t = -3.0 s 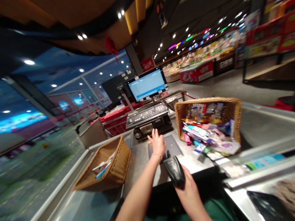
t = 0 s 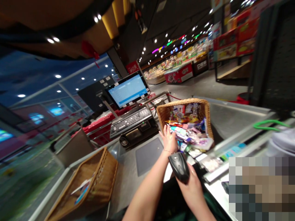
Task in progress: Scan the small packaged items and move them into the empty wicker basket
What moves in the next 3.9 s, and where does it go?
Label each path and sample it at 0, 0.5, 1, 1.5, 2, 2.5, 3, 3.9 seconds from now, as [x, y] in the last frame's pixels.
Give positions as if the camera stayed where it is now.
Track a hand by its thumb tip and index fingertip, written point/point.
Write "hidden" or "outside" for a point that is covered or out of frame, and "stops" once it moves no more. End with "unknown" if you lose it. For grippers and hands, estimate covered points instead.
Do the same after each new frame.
black handheld barcode scanner: [179, 168] [183, 166] [183, 165] [180, 165] [178, 166] [178, 167] [175, 168] [171, 171]
toothbrush pack with blue end: hidden hidden hidden hidden [169, 135] [166, 141] [159, 144] [156, 147]
left hand: [175, 139]/[176, 135] [178, 136]/[179, 135] [178, 131]/[178, 133] [171, 129]/[173, 129] [167, 128]/[168, 130] [166, 133]/[166, 134] [160, 139]/[160, 140] [159, 142]/[158, 143]
right hand: [178, 172]/[181, 161] [181, 169]/[185, 158] [182, 168]/[184, 157] [179, 169]/[181, 157] [177, 170]/[179, 160] [178, 172]/[179, 160] [176, 174]/[177, 162] [172, 177]/[172, 165]

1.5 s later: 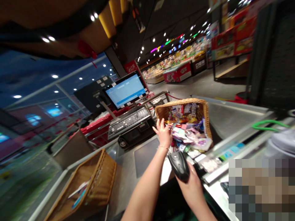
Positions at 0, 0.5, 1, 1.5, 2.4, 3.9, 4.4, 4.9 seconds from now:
black handheld barcode scanner: [179, 166] [177, 167] [177, 168] [174, 170] [170, 172] [161, 179] [158, 180] [155, 182]
toothbrush pack with blue end: hidden [168, 136] [164, 141] [158, 145] [155, 148] [146, 151] [143, 152] [141, 153]
left hand: [170, 130]/[172, 129] [166, 129]/[167, 131] [164, 134]/[165, 135] [159, 140]/[159, 140] [158, 143]/[157, 143] [148, 147]/[148, 147] [144, 148]/[145, 148] [142, 148]/[142, 149]
right hand: [178, 170]/[180, 158] [176, 171]/[178, 161] [176, 173]/[178, 161] [174, 175]/[176, 163] [171, 179]/[171, 166] [164, 186]/[161, 172] [161, 188]/[157, 174] [158, 190]/[154, 175]

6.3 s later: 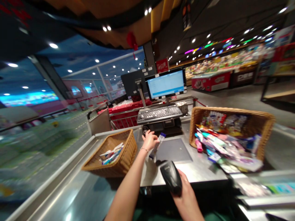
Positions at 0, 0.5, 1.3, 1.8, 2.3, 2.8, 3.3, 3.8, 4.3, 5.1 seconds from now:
black handheld barcode scanner: [171, 177] [168, 178] [162, 177] [158, 178] [157, 176] [152, 176] [148, 176] [147, 177] [143, 179] [142, 181]
toothbrush pack with blue end: [157, 145] [154, 146] [149, 146] [147, 145] [145, 143] [140, 142] [136, 141] [131, 140] [127, 140] [121, 141]
left hand: [159, 141]/[159, 141] [156, 142]/[156, 142] [150, 142]/[151, 142] [148, 141]/[148, 141] [146, 139]/[146, 139] [142, 137]/[142, 138] [138, 136]/[138, 137] [133, 135]/[133, 136] [128, 136]/[129, 136] [121, 135]/[122, 136]
right hand: [175, 184]/[171, 169] [172, 184]/[168, 170] [166, 183]/[162, 169] [161, 183]/[157, 169] [160, 182]/[156, 168] [156, 183]/[151, 169] [153, 184]/[147, 169] [151, 186]/[146, 170] [147, 186]/[142, 172] [146, 188]/[142, 173]

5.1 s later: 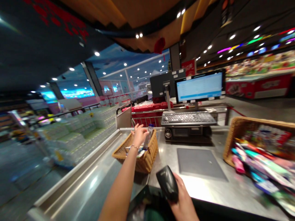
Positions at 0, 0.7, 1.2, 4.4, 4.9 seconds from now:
black handheld barcode scanner: [167, 183] [168, 183] [175, 182] hidden [200, 156]
left hand: [147, 132]/[148, 134] [145, 138]/[146, 139] [154, 142]/[155, 139] [203, 144]/[205, 144] [209, 155]/[214, 153]
right hand: [171, 192]/[167, 175] [171, 190]/[167, 175] [178, 190]/[174, 176] unknown

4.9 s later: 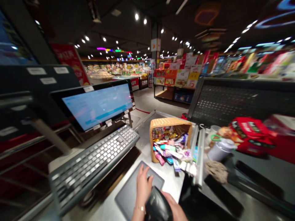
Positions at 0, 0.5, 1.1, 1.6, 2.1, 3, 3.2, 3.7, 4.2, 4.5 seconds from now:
black handheld barcode scanner: [158, 206] [187, 188] [186, 183] [188, 182] [187, 185] [185, 191] [184, 192] [180, 198] [162, 204] [155, 206]
slim white toothbrush pack with blue end: [177, 166] [177, 166] [177, 166] [163, 176] [164, 176] [165, 178] [164, 179] [155, 180] [129, 191] [124, 194]
left hand: [150, 177]/[150, 168] [172, 173]/[172, 166] [171, 170]/[174, 167] [154, 182]/[149, 175] [163, 177]/[160, 176] [163, 184]/[158, 179] [162, 184]/[159, 182] [152, 190]/[150, 185] [125, 206]/[122, 201] [120, 211]/[117, 209]
right hand: [159, 212]/[158, 194] [187, 189]/[182, 179] [188, 174]/[181, 177] [190, 187]/[183, 176] [192, 191]/[184, 178] [188, 198]/[179, 185] [187, 198]/[178, 186] [183, 207]/[175, 191] [171, 212]/[157, 201] [166, 211]/[152, 203]

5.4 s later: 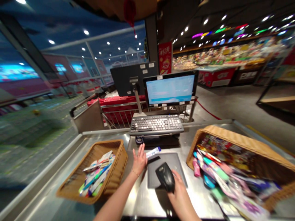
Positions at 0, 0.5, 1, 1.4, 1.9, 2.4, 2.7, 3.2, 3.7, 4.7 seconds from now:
black handheld barcode scanner: [165, 177] [165, 178] [165, 179] [163, 179] [160, 180] [158, 179] [156, 178] [154, 178] [152, 179] [149, 183]
slim white toothbrush pack with blue end: [152, 153] [151, 153] [150, 152] [149, 151] [147, 151] [145, 150] [145, 149] [142, 148] [140, 147] [136, 146]
left hand: [146, 157]/[146, 156] [145, 157]/[145, 156] [144, 156]/[143, 155] [143, 156]/[143, 155] [141, 155]/[141, 154] [139, 155]/[139, 153] [138, 154]/[138, 153] [136, 153]/[136, 151] [134, 153]/[134, 151] [130, 152]/[129, 150]
right hand: [172, 189]/[165, 174] [172, 190]/[162, 175] [171, 191]/[161, 176] [169, 191]/[161, 176] [165, 190]/[158, 175] [162, 189]/[156, 175] [161, 188]/[155, 174] [159, 188]/[153, 173] [157, 188]/[151, 174] [154, 191]/[147, 176]

